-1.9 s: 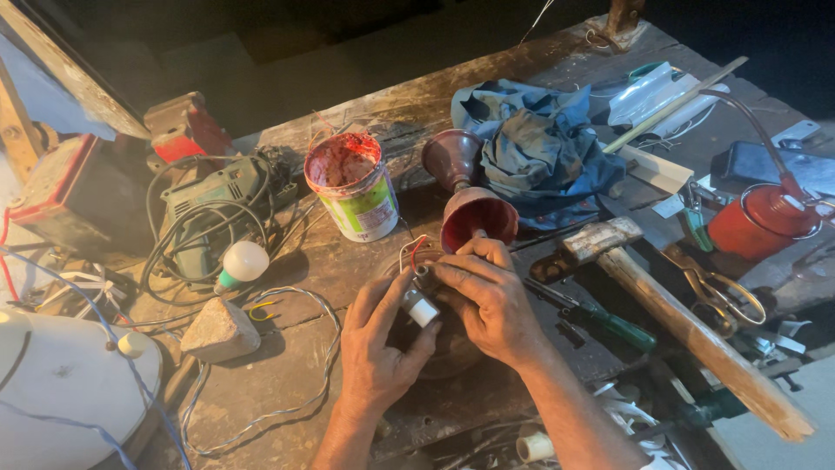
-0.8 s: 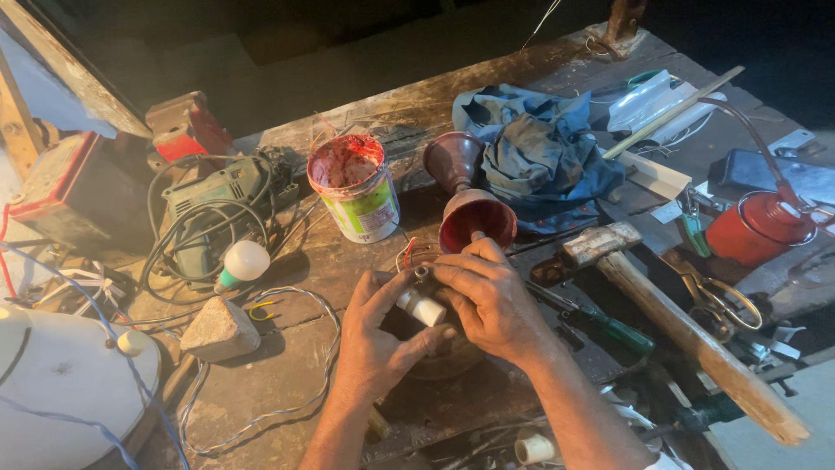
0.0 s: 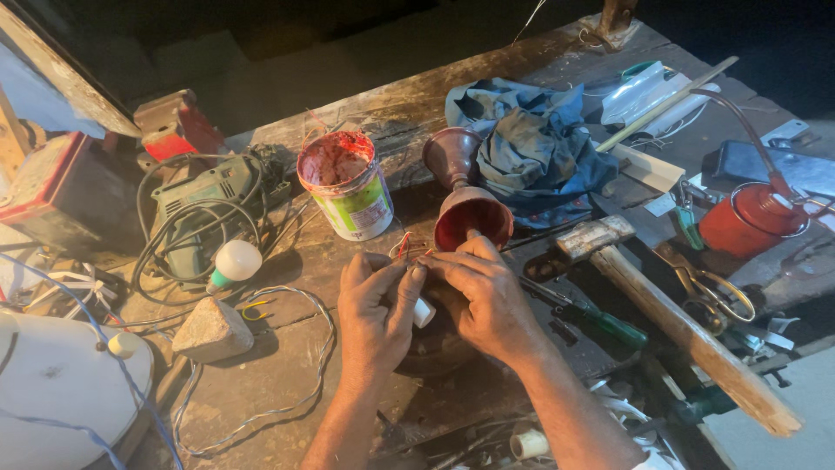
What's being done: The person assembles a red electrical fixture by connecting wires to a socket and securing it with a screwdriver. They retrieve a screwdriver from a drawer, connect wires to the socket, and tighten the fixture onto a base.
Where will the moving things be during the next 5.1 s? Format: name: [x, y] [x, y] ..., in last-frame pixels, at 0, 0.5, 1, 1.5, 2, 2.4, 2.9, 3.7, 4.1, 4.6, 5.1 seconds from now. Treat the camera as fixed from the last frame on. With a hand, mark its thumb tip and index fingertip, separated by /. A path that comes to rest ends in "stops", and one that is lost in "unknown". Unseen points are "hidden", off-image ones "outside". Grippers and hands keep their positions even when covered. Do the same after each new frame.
green-handled screwdriver: [588, 312] [588, 312] [588, 312] [564, 305] [525, 332] [463, 354] [462, 348] [462, 345] stops
small white cylindrical capacitor: [420, 311] [409, 305] [404, 303] [402, 304] [401, 306] [400, 307] [401, 306] [402, 306] [402, 306] stops
round dark red motor base: [438, 329] [438, 329] [425, 318] stops
left hand: [422, 273]/[409, 266] [429, 324]/[400, 269] [428, 316]/[393, 267] [427, 317]/[390, 270] [425, 317]/[390, 270] [422, 319]/[390, 272] [425, 320]/[389, 272] [427, 319]/[391, 271] [424, 318]/[391, 270] stops
right hand: [439, 290]/[426, 261] [434, 294]/[426, 266] [495, 294]/[501, 263] [563, 309]/[566, 285] [531, 332]/[540, 310] [465, 359]/[482, 339] [466, 352]/[481, 328] [464, 351]/[479, 328] [469, 345]/[483, 328] [453, 346]/[474, 321] [455, 351]/[478, 331]

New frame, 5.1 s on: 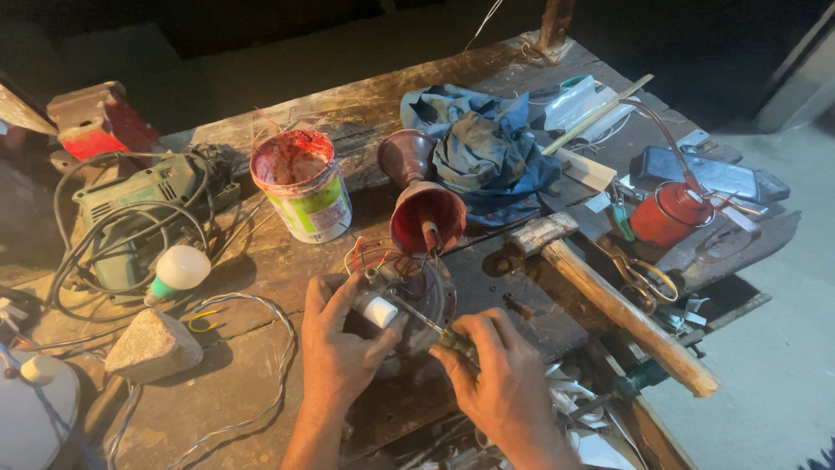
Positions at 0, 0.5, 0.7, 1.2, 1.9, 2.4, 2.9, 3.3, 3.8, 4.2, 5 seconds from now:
right hand: [438, 350]/[459, 329] [444, 333]/[458, 322] [434, 346]/[454, 322] [449, 331]/[465, 324] [439, 346]/[459, 328] [441, 336]/[464, 320] [441, 334]/[462, 320] [444, 335]/[464, 325] [445, 336]/[457, 319] [445, 330]/[460, 317] [437, 348]/[459, 327]

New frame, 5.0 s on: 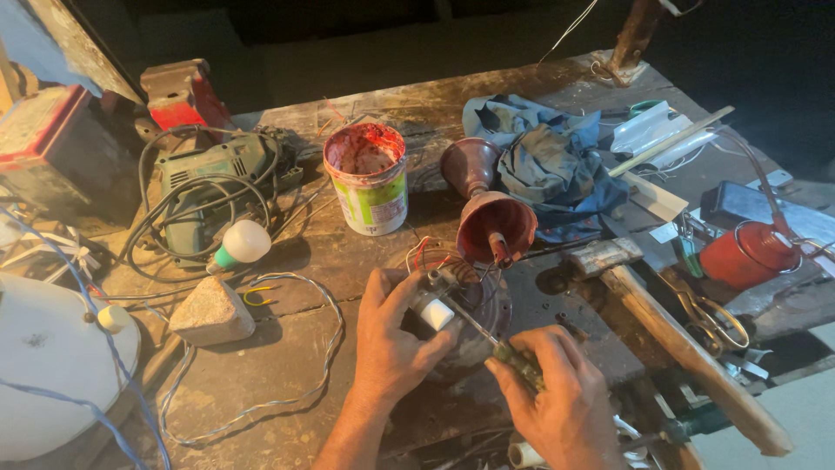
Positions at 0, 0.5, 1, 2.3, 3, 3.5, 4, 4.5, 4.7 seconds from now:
green-handled screwdriver: [504, 350] [508, 342] stops
right hand: [494, 364]/[519, 345] [499, 356]/[523, 340] [503, 353]/[525, 337] [503, 345]/[527, 334] [498, 341]/[520, 325] [500, 349]/[519, 328] [496, 351]/[517, 333] [496, 351]/[520, 332] [504, 352]/[524, 331]

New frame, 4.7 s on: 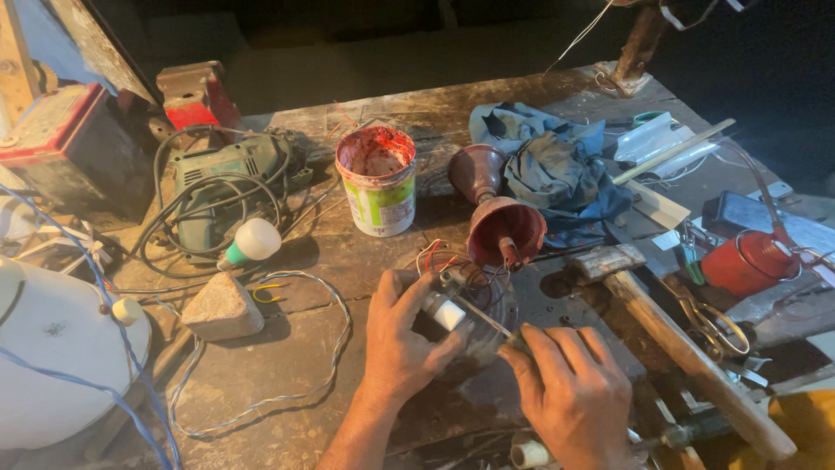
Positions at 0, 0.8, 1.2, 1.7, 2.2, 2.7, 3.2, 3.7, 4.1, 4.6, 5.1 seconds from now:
green-handled screwdriver: [513, 339] [509, 337] [513, 340] [515, 341] [516, 340] [507, 344] [503, 341] [498, 346] [494, 341] [537, 369] [600, 329]
round dark red motor base: [466, 317] [463, 319] [465, 318] [464, 318] [466, 319] [463, 319] [462, 317] [461, 321] [459, 318] [451, 326] [456, 328]
right hand: [509, 352]/[530, 332] [510, 341]/[519, 329] [509, 353]/[528, 331] [510, 354]/[532, 338] [511, 355]/[529, 334] [500, 363]/[508, 335] [500, 344]/[500, 341] [496, 370]/[500, 339] [489, 353]/[501, 343] [525, 373]/[541, 358] [576, 344]/[580, 320]

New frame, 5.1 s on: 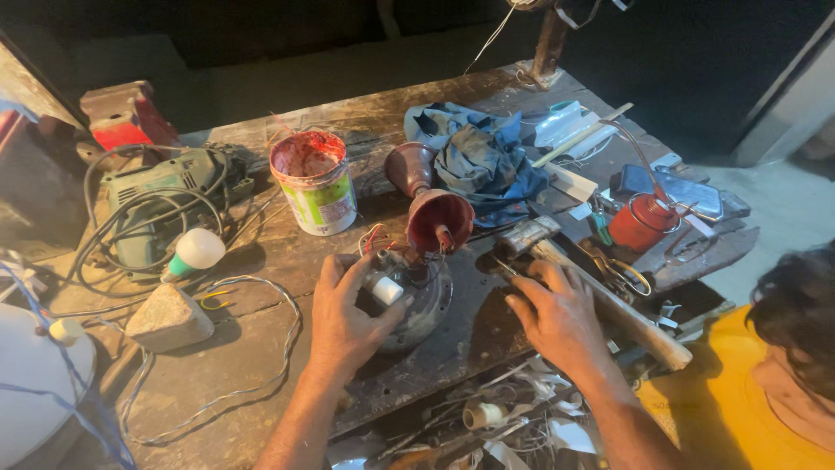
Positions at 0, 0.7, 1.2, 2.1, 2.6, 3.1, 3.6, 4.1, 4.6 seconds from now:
green-handled screwdriver: [530, 285] [542, 298] stops
red double-cone fixture on a rod: [424, 193] [429, 205] [427, 179] [418, 149] [390, 165] [372, 183] [385, 189] [381, 185] [384, 176]
small white cylindrical capacitor: [384, 289] [398, 293] [397, 282] [412, 272] [415, 275] [405, 275] stops
left hand: [404, 304]/[373, 259] [370, 291]/[369, 258] [378, 302]/[366, 265] [381, 320]/[376, 276] [349, 288]/[332, 261] [409, 266]/[332, 167] [427, 269]/[358, 169] [404, 246]/[347, 174] [368, 270]/[359, 231]
right hand: [514, 302]/[516, 281] [454, 237]/[458, 253] [447, 220]/[444, 229] [404, 244]/[403, 229] [400, 249]/[397, 231] [392, 248]/[387, 238] [398, 262]/[395, 258] [387, 263]/[386, 257] [390, 256]/[388, 246]

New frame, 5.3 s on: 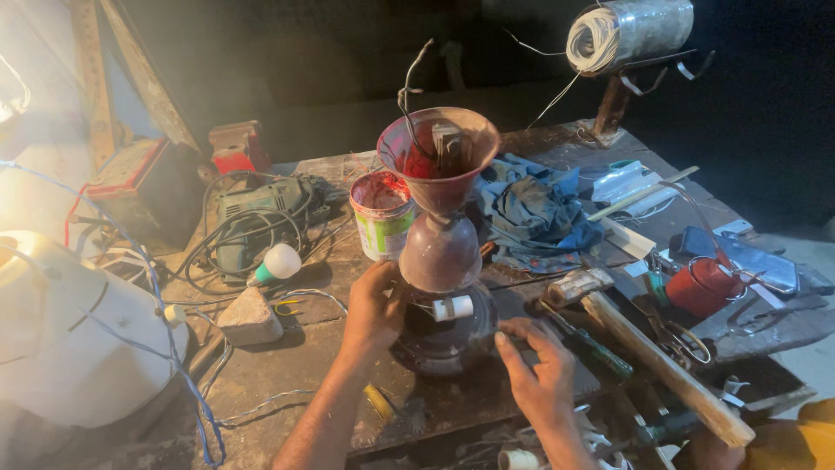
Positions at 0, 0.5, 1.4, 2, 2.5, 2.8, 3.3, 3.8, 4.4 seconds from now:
red double-cone fixture on a rod: [441, 217] [453, 213] [449, 212] [444, 205] [443, 204] [445, 209] [457, 203] [449, 205] [446, 203]
small white cylindrical capacitor: [453, 308] [453, 308] [453, 308] [454, 295] [447, 299] [448, 301] [468, 293] [472, 291] hidden
left hand: [411, 279]/[413, 269] [433, 301]/[434, 269] [445, 281]/[445, 256] [443, 277]/[442, 253] [441, 280]/[439, 255] [441, 280]/[442, 256] [433, 282]/[428, 255] [462, 283]/[440, 270] [437, 286]/[440, 265]
right hand: [501, 337]/[505, 324] [541, 351]/[549, 337] [536, 341]/[540, 330] [465, 312]/[476, 302] [460, 300]/[469, 289] [450, 284]/[461, 276] [524, 322]/[534, 310] [561, 346]/[569, 337] [542, 327]/[552, 322]

